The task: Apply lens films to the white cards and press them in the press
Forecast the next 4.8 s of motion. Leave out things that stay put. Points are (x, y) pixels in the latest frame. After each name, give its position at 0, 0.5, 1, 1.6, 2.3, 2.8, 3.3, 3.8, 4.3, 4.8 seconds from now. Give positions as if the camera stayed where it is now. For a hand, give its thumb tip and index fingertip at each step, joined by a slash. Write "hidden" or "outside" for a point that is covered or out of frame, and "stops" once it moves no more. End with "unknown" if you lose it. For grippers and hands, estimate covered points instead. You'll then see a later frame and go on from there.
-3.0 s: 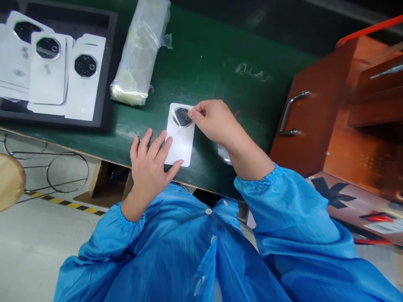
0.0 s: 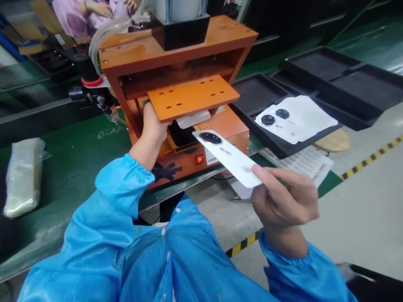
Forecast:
white card with black lens: (228, 157) (225, 142) (232, 147) (185, 133) (185, 140) (187, 152) (180, 130) stops
white card with black lens: (193, 119) (193, 123) (193, 127) (129, 207) (141, 209) (141, 211) (142, 212) (142, 213) (131, 207) (131, 202)
right hand: (291, 177)/(281, 164) (279, 152)/(269, 142) (282, 154)/(271, 143) (231, 136)/(225, 133) (231, 141)/(216, 132) (235, 141)/(223, 134) (238, 139)/(224, 129) (275, 141)/(283, 133) (264, 142)/(276, 129) (260, 142)/(272, 126)

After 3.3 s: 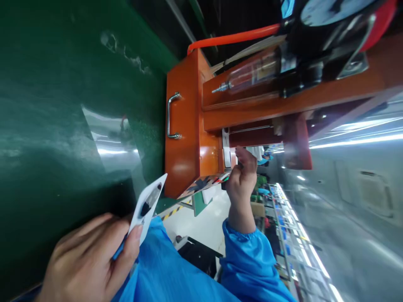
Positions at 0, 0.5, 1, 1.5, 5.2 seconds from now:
white card with black lens: (103, 234) (101, 235) (63, 222) (83, 214) hidden
right hand: (268, 166)/(264, 149) (265, 173)/(268, 169) (258, 169)/(260, 161) (259, 169)/(262, 159) (192, 247)/(185, 251)

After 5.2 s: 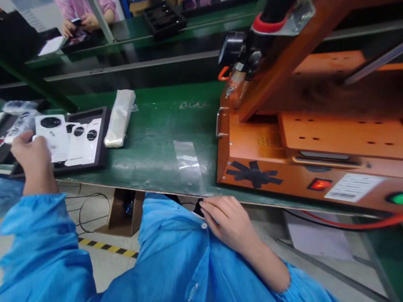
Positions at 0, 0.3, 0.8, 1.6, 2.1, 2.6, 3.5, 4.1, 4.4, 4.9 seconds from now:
white card with black lens: (52, 138) (155, 150) (159, 156) (159, 156) (159, 156) (159, 156) (160, 161) (170, 172) stops
small clear lens film: hidden hidden hidden (185, 149) (186, 150) (187, 164) (171, 165) (168, 161) (169, 161) (171, 159)
left hand: (85, 138)/(74, 129) (178, 159)/(173, 146) (216, 147)/(216, 133) (212, 149)/(212, 148) (214, 150)/(218, 147) (213, 158)/(214, 134) (185, 161)/(190, 158) (197, 185)/(192, 171) stops
right hand: (236, 205)/(229, 202) (221, 198)/(216, 183) (222, 196)/(223, 179) (219, 147)/(217, 149) (219, 147)/(215, 149) (227, 160)/(225, 162) (192, 155)/(200, 159) (191, 150)/(195, 156) (193, 151)/(197, 157) (196, 150)/(199, 155)

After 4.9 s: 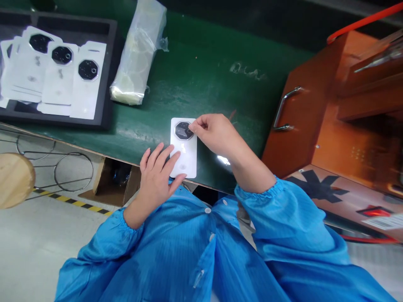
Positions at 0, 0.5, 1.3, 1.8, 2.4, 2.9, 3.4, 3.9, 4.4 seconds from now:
white card with black lens: hidden hidden hidden hidden outside (385, 78) (259, 177) (232, 184) (231, 182)
white card with black lens: (183, 148) (183, 148) (178, 145) (264, 170) outside outside outside (380, 103) (396, 102)
left hand: (216, 171)/(212, 152) (217, 171)/(212, 152) (207, 174)/(210, 156) (290, 153)/(304, 134) outside outside (401, 211)/(342, 201) (336, 209)/(289, 199) (324, 208)/(280, 200)
right hand: (223, 125)/(226, 133) (223, 125)/(224, 132) (217, 156)/(217, 143) (349, 238)/(341, 212) outside outside outside outside unknown

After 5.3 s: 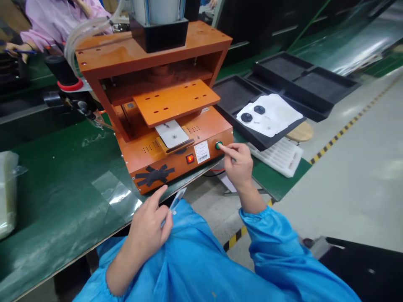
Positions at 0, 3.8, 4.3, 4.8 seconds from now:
white card with black lens: hidden hidden outside (43, 273)
left hand: (199, 208)/(197, 219) outside (53, 249)/(53, 246) (128, 191)/(129, 184)
right hand: (257, 150)/(248, 145) (207, 213)/(197, 218) (182, 227)/(176, 230) (182, 222)/(175, 225)

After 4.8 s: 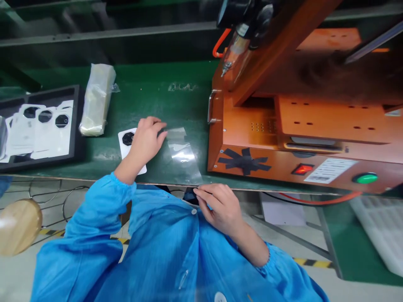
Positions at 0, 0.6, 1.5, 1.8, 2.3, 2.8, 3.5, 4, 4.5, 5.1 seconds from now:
white card with black lens: (132, 151) (132, 151) (132, 151) (132, 151) (132, 151) (132, 151) (132, 151) (140, 166) (149, 167) (149, 167)
small clear lens film: hidden hidden (156, 193) (152, 201) (178, 177) (155, 188) (154, 176) (145, 145) (148, 154) (148, 154)
clear plastic backing sheet: (183, 154) (183, 154) (152, 201) (142, 209) (96, 226) hidden hidden hidden hidden hidden
left hand: (192, 133)/(193, 128) (201, 151)/(197, 136) (188, 184)/(196, 185) (179, 193)/(187, 196) (137, 197)/(141, 201) unknown
right hand: (231, 191)/(226, 189) (205, 176)/(203, 165) (187, 186)/(182, 177) (185, 185)/(177, 188) (196, 161)/(195, 161) (189, 171)/(187, 172) (178, 166)/(183, 154) (168, 136)/(181, 143) (169, 141)/(176, 146) (171, 141)/(176, 145)

